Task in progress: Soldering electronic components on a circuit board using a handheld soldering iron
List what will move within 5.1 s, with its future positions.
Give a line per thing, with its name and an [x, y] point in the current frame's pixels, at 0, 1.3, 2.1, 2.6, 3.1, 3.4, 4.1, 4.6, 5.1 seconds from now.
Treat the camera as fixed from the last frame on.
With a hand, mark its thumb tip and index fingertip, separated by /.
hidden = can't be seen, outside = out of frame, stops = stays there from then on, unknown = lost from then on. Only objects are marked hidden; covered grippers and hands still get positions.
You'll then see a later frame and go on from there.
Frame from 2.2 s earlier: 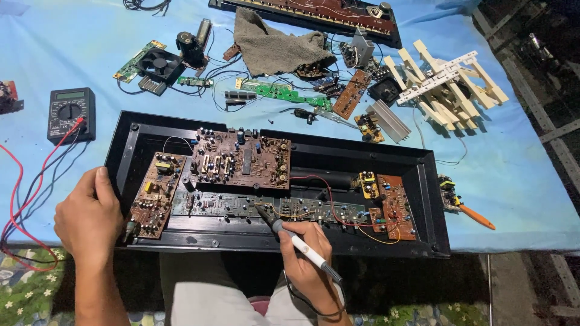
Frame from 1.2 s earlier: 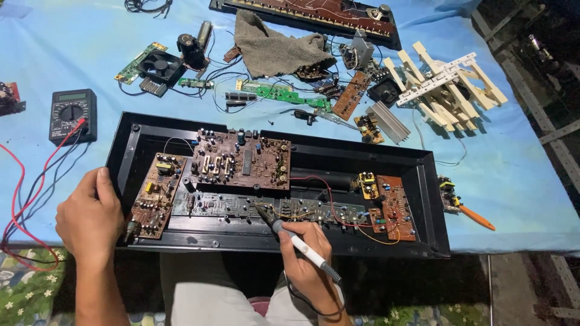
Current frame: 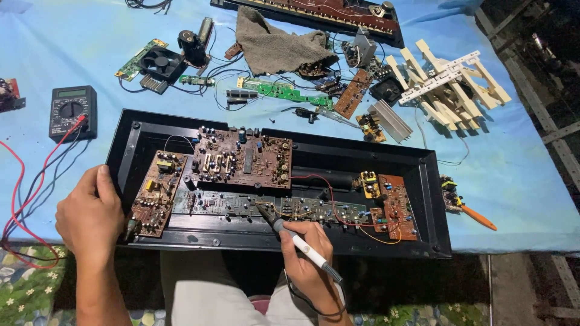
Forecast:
white-handled soldering iron: [298, 242] [298, 242] [298, 242] [298, 243] [299, 244] [299, 244] [297, 245] [298, 246] [316, 261]
right hand: [280, 235]/[285, 227] [280, 235]/[284, 228] [281, 236]/[285, 228] [281, 234]/[286, 226] [281, 235]/[287, 229] [281, 236]/[285, 230] [279, 238]/[284, 230] [280, 237]/[285, 231] [301, 253]/[305, 244]

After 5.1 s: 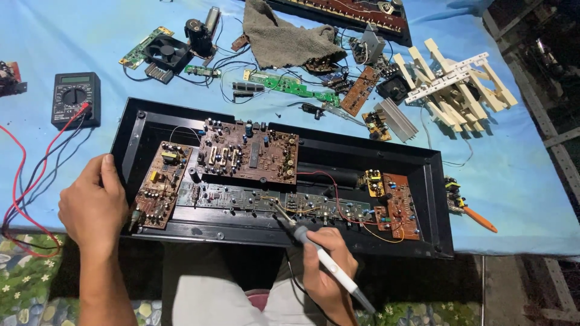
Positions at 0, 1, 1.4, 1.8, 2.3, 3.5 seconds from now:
white-handled soldering iron: [322, 254] [384, 272] [374, 260] [371, 246] [379, 235] [383, 230]
left hand: [107, 161]/[107, 158] [111, 163]/[111, 164] [111, 165]/[111, 164] [113, 167]/[114, 166] [114, 167]/[114, 167] [246, 308]/[246, 306]
right hand: [307, 246]/[312, 237] [371, 254]/[373, 249] [361, 243]/[362, 239] [361, 231]/[362, 230] [369, 223]/[369, 225] [375, 213]/[369, 222]

